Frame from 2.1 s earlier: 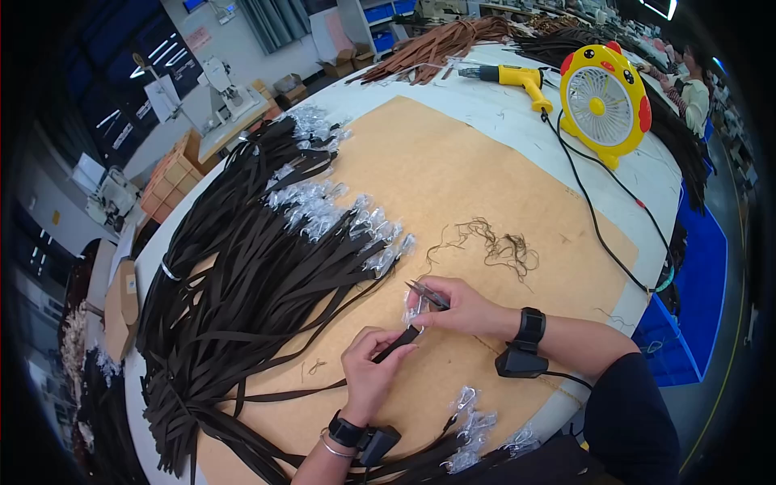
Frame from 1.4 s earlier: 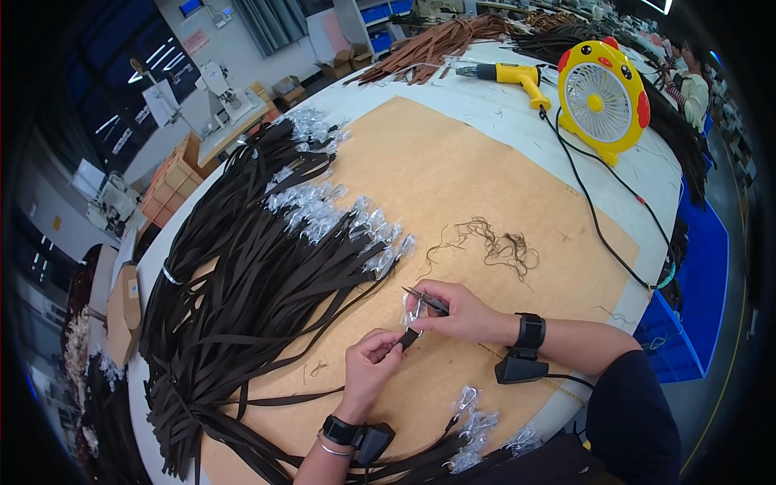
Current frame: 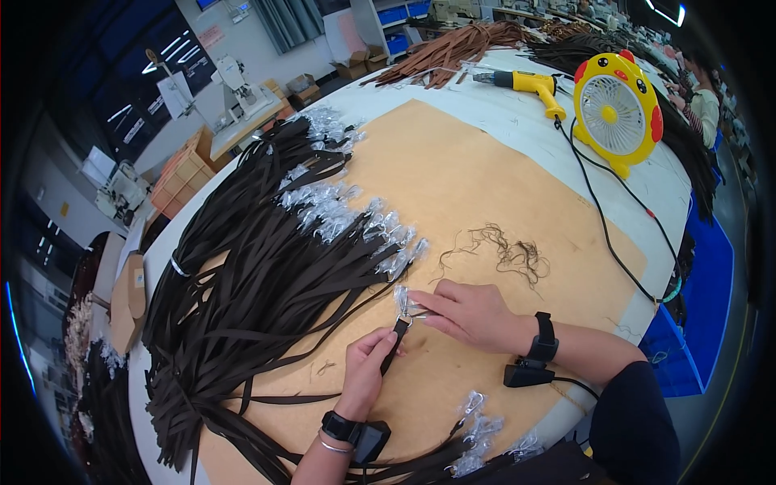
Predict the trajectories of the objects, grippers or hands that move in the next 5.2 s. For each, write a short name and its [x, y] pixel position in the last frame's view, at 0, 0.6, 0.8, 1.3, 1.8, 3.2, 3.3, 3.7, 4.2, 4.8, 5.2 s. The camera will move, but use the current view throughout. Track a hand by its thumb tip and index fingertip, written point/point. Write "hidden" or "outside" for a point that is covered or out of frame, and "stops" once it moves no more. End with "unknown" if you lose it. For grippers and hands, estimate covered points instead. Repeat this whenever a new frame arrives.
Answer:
metal thread snips: [422, 313] [414, 329] [412, 330] [413, 330] [435, 300] [457, 324] [447, 323] [446, 282] [433, 290] [481, 237] [447, 292]
dark strap with wrapped metal clasp: [320, 398] [320, 397] [321, 397] [322, 399] [326, 394] [384, 421] stops
dark strap with wrapped metal clasp: hidden hidden hidden hidden hidden [327, 334] [327, 334] [327, 334] [316, 345] [313, 353] [332, 367]
left hand: [395, 336]/[405, 333] [396, 336]/[405, 332] [396, 337]/[407, 333] [397, 338]/[407, 336] [405, 341]/[411, 334] [352, 343]/[350, 324] [327, 365]/[321, 347] [446, 365]/[449, 327] [366, 315]/[363, 298] [372, 311]/[370, 306] [404, 328]/[400, 324]
right hand: [425, 321]/[418, 294] [431, 336]/[410, 323] [437, 334]/[410, 325] [436, 336]/[413, 327] [419, 309]/[415, 299] [439, 345]/[455, 341] [432, 340]/[447, 338] [433, 290]/[440, 308] [424, 294]/[425, 318] [468, 227]/[453, 240] [440, 294]/[439, 292]

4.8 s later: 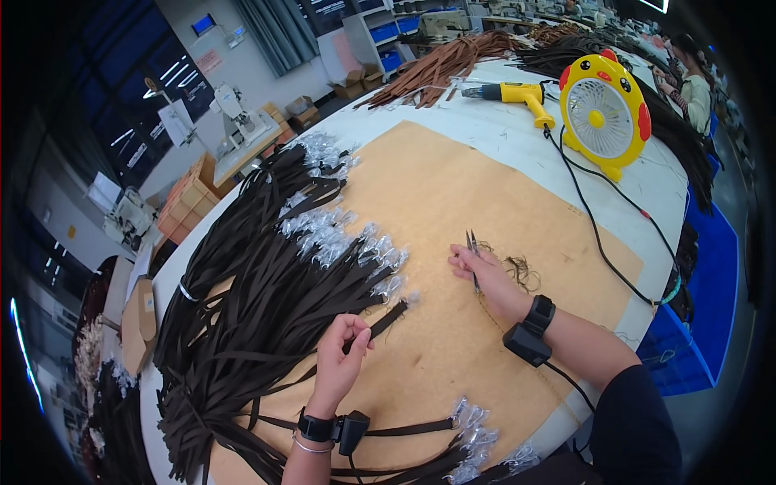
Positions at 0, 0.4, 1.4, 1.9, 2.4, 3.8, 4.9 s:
metal thread snips: [473, 255] [440, 310] [435, 331] [434, 331] [431, 331] [430, 332] [447, 316]
dark strap with wrapped metal clasp: [313, 371] [331, 384] [342, 371] [345, 370] [340, 371] [341, 370] [334, 370]
left hand: [368, 331]/[366, 327] [401, 346]/[397, 342] [418, 339]/[423, 333] [421, 333]/[424, 331] [414, 334]/[415, 332] [415, 335]/[418, 332] [412, 342]/[405, 334]
right hand: [458, 246]/[446, 259] [433, 313]/[433, 310] [446, 336]/[450, 328] [446, 335]/[453, 329] [441, 337]/[441, 326] [437, 339]/[439, 329] [444, 333]/[451, 319]

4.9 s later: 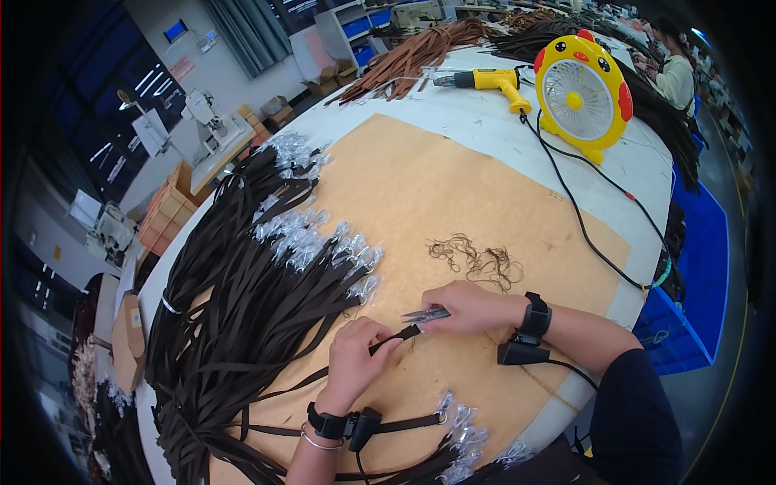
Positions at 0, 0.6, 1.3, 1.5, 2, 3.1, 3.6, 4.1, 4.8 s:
metal thread snips: [428, 314] [427, 317] [437, 330] [429, 346] [426, 350] [427, 352] [447, 307] [365, 329] [434, 264]
dark strap with wrapped metal clasp: [315, 377] [291, 403] [330, 386] [331, 387] [332, 384] [331, 384] [309, 391] [354, 430] [358, 419]
dark strap with wrapped metal clasp: hidden hidden hidden hidden hidden hidden [305, 352] [305, 352] [312, 335]
left hand: [393, 343]/[385, 335] [399, 340]/[409, 345] [412, 351]/[411, 350] [411, 354]/[409, 351] [411, 354]/[409, 352] [402, 351]/[404, 351] [386, 342]/[381, 308] [398, 404]/[395, 399] [335, 295]/[341, 289]
right hand: [426, 331]/[432, 316] [423, 333]/[422, 319] [430, 338]/[424, 323] [438, 354]/[434, 339] [438, 356]/[431, 344] [433, 359]/[433, 349] [437, 316]/[432, 305] [363, 335]/[353, 342] [426, 270]/[417, 282]

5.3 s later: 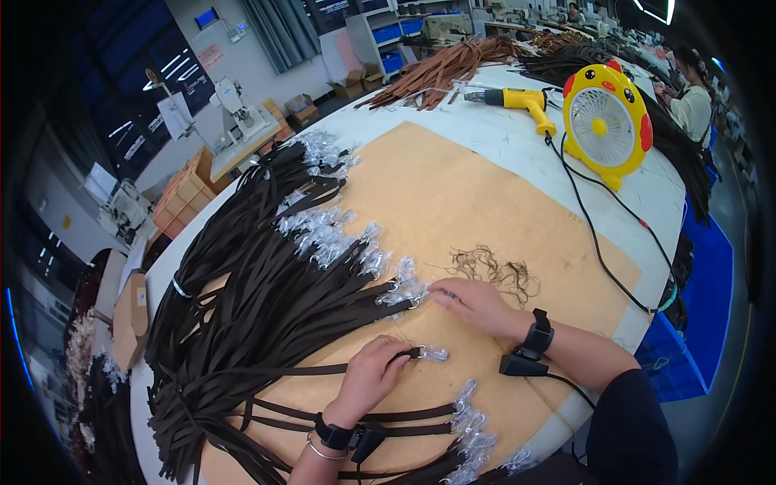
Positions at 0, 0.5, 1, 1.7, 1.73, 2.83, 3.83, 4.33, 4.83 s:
metal thread snips: [441, 292] [403, 316] [440, 345] [438, 342] [439, 341] [438, 343] [418, 353] stops
dark strap with wrapped metal clasp: [320, 370] [324, 376] [323, 376] [348, 369] [355, 367] [354, 367] [327, 369] stops
left hand: [403, 359]/[410, 346] [404, 359]/[408, 349] [406, 363]/[405, 343] [352, 356]/[345, 344] [365, 356]/[358, 341] [357, 350]/[359, 342] [402, 354]/[399, 351] stops
right hand: [441, 290]/[436, 287] [401, 322]/[414, 319] [432, 359]/[434, 345] [430, 351]/[431, 345] [430, 351]/[432, 345] [431, 351]/[431, 346] [429, 360]/[429, 350] [427, 359]/[426, 351] [423, 361]/[418, 352]

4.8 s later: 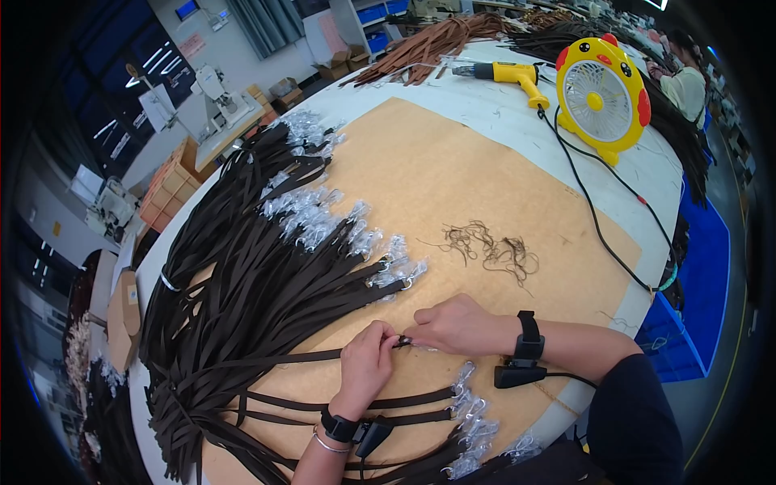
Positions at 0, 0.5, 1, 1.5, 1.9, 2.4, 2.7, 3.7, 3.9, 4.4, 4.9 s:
metal thread snips: [407, 339] [427, 337] [422, 335] [434, 341] [431, 336] [429, 336] [428, 336] [413, 350] stops
dark strap with wrapped metal clasp: [318, 355] [312, 360] [310, 357] [313, 367] [314, 371] [316, 375] [317, 375] [320, 372] [320, 373] [320, 374] [313, 371]
left hand: [391, 337]/[389, 335] [369, 322]/[369, 319] [388, 338]/[390, 321] [390, 360]/[384, 346] [400, 357]/[398, 344] [397, 353]/[399, 349] [398, 351]/[398, 349] [400, 351]/[398, 349] [398, 351]/[396, 349] [396, 349]/[394, 348] [374, 336]/[375, 329]
right hand: [417, 344]/[412, 335] [428, 347]/[428, 332] [435, 341]/[434, 327] [435, 351]/[434, 335] [428, 353]/[430, 337] [428, 351]/[432, 337] [425, 350]/[427, 334] [431, 352]/[432, 347] [429, 353]/[432, 347] [419, 357]/[428, 348] [421, 353]/[425, 345]

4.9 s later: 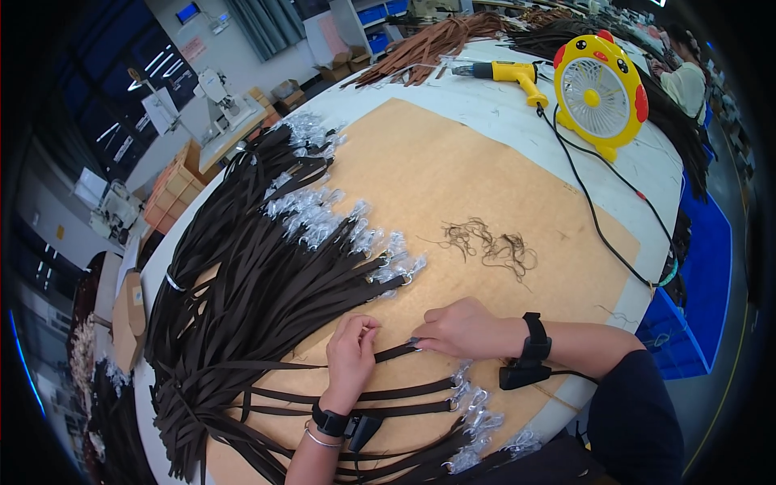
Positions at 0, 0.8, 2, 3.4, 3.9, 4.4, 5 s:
metal thread snips: [416, 341] [414, 347] [424, 344] [434, 324] [430, 347] [435, 360] [429, 356]
dark strap with wrapped metal clasp: [316, 366] [320, 365] [316, 365] [340, 357] [339, 385] [318, 382] [362, 384]
left hand: [377, 331]/[377, 325] [397, 350]/[400, 347] [390, 349]/[388, 334] [341, 335]/[344, 334] [304, 367]/[295, 358] [383, 353]/[383, 335] [344, 362]/[339, 357]
right hand: [422, 348]/[427, 340] [423, 354]/[428, 342] [431, 356]/[433, 342] [424, 348]/[433, 337] [429, 358]/[433, 349] [436, 372]/[436, 363] [427, 368]/[431, 359]

